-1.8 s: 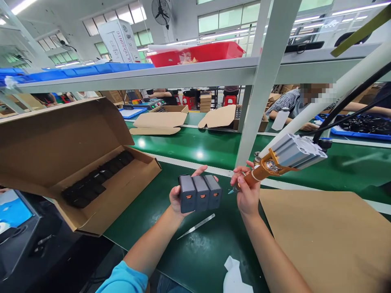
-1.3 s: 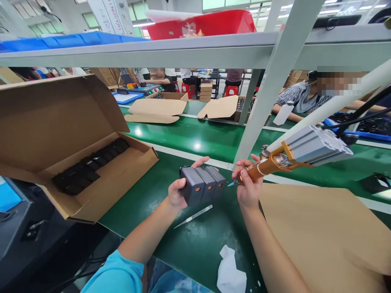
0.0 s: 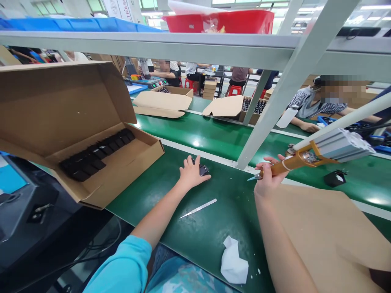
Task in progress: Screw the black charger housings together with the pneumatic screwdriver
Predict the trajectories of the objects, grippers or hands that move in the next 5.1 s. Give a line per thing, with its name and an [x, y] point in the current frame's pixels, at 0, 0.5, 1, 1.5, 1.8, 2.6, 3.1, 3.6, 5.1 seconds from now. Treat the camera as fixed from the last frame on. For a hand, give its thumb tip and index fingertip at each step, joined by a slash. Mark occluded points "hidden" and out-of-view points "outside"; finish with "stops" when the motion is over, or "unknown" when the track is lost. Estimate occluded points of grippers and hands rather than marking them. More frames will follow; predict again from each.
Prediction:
gold and silver pneumatic tool: [304, 155] [201, 170] stops
pair of black chargers: [204, 171] [201, 171] [193, 167] [188, 168] stops
black charger: hidden [190, 164] [163, 182] [168, 197] [166, 197] [169, 197] [171, 195] [179, 180] [166, 203]
left hand: [209, 176]/[200, 157] [192, 174]/[197, 159] [172, 191]/[170, 171] [169, 206]/[166, 183] [162, 194]/[170, 187] [165, 190]/[171, 184] [143, 185]/[148, 183] [147, 187]/[149, 183] [186, 208]/[169, 187]
right hand: [266, 162]/[280, 155] [248, 187]/[268, 174] [190, 173]/[187, 165] [168, 205]/[168, 195] [172, 205]/[170, 195] [168, 202]/[175, 191] [170, 197]/[176, 189] [171, 191]/[177, 183] [172, 196]/[161, 200]

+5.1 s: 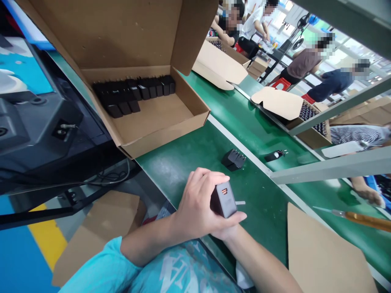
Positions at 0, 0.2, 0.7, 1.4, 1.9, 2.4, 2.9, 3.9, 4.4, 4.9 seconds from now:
gold and silver pneumatic tool: [373, 221] [373, 221] [373, 221] [373, 221] [373, 221] [373, 221] [373, 221] [373, 221] hidden outside
pair of black chargers: [233, 160] [233, 160] [233, 160] [233, 160] [233, 160] [239, 159] [250, 130] [276, 124] stops
black charger: [224, 199] [223, 197] [216, 189] [211, 188] [261, 144] [251, 138] [264, 134] [285, 132] stops
black charger housing with white insert: [275, 155] [275, 155] [275, 155] [275, 155] [275, 155] [275, 155] [275, 155] [291, 142] [287, 211] [269, 209]
left hand: [246, 216]/[233, 183] [240, 211]/[231, 179] [210, 193]/[213, 171] [212, 193]/[214, 162] [194, 165]/[198, 167] [231, 177]/[245, 154] [243, 143]/[250, 132] [236, 145]/[238, 134] [230, 190]/[242, 175] [224, 200]/[233, 184]
right hand: [219, 187]/[199, 182] [223, 179]/[202, 183] [203, 201]/[214, 166] [201, 197]/[210, 169] [241, 150]/[254, 139] [241, 140]/[246, 137] [253, 136]/[254, 135] [377, 246]/[379, 244] [356, 223]/[378, 219] [338, 202]/[347, 197]

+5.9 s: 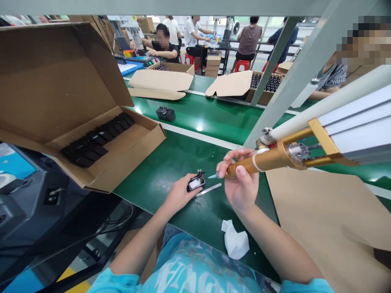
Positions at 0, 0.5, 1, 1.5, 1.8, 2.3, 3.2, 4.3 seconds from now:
gold and silver pneumatic tool: [294, 152] [300, 156] [296, 157] [291, 157] [292, 158] [297, 154] [328, 162] [326, 162]
black charger housing with white insert: [195, 183] [195, 183] [192, 184] [198, 181] [199, 181] [193, 176] [190, 178] [195, 177]
left hand: [200, 188]/[198, 178] [203, 187]/[200, 178] [201, 188]/[199, 178] [205, 187]/[204, 172] [207, 187]/[206, 171] [197, 182]/[197, 172] [194, 178]/[200, 169] [198, 178]/[199, 168]
right hand: [237, 166]/[240, 154] [241, 172]/[236, 157] [234, 174]/[235, 151] [226, 174]/[226, 158] [227, 173]/[225, 164] [235, 171]/[242, 151] [273, 173]/[281, 160] [273, 171]/[281, 158]

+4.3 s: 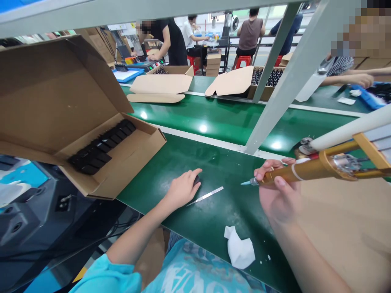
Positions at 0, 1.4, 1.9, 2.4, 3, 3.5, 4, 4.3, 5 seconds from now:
gold and silver pneumatic tool: [336, 164] hidden [328, 158] [329, 158] [330, 158] [327, 152] [330, 153] [329, 153] [324, 156]
black charger housing with white insert: [196, 181] [191, 159] stops
pair of black chargers: [93, 166] hidden hidden [109, 152] [186, 178] [188, 155] [206, 170] stops
left hand: [199, 182]/[200, 171] [104, 142]/[93, 144] unknown

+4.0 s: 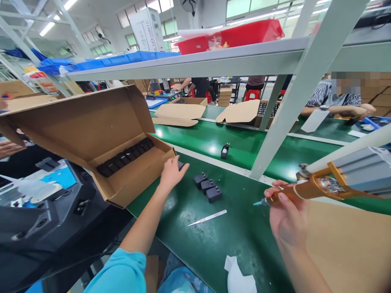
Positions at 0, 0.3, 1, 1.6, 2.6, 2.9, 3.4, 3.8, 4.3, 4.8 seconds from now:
gold and silver pneumatic tool: [325, 183] [324, 183] [321, 185] [324, 184] [297, 171] [298, 185] [297, 185] [295, 198] [298, 201] [297, 202]
black charger housing with white insert: [225, 151] [225, 151] [225, 151] [186, 167] [212, 227] [211, 222] [218, 229] [213, 227] [209, 216] [209, 217]
left hand: [190, 167]/[183, 159] [181, 171]/[174, 166] [195, 155]/[192, 145] [185, 172]/[184, 162] [219, 244]/[226, 214] [215, 237]/[218, 210] [219, 247]/[229, 222] [216, 236]/[215, 222] [216, 223]/[212, 211] [217, 224]/[213, 212]
right hand: [280, 193]/[284, 186] [279, 192]/[284, 185] [279, 192]/[284, 187] [278, 192]/[285, 186] [254, 182]/[263, 171] [249, 196]/[254, 183] [247, 196]/[253, 185] [250, 210]/[247, 192] [249, 212]/[246, 197] [251, 214]/[246, 196]

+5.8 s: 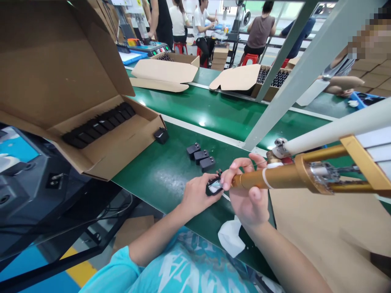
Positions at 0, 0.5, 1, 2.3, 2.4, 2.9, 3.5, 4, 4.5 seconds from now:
gold and silver pneumatic tool: [312, 173] [310, 164] [311, 159] [310, 158] [308, 159] [309, 158] [310, 158] stops
black charger housing with white insert: [214, 186] [192, 183] [194, 179] [195, 188] [195, 188] [178, 170] [172, 144] [182, 163] [170, 140]
left hand: [220, 189]/[216, 179] [200, 189]/[197, 173] [194, 181]/[201, 175] [200, 192]/[207, 184] [198, 192]/[205, 183] [176, 159]/[185, 158] [169, 133]/[175, 135] [175, 149]/[184, 148] [177, 141]/[174, 137]
right hand: [252, 187]/[251, 159] [254, 177]/[257, 157] [256, 173]/[260, 159] [255, 171]/[260, 157] [255, 170]/[260, 157] [256, 170]/[261, 158] [258, 168]/[263, 155] stops

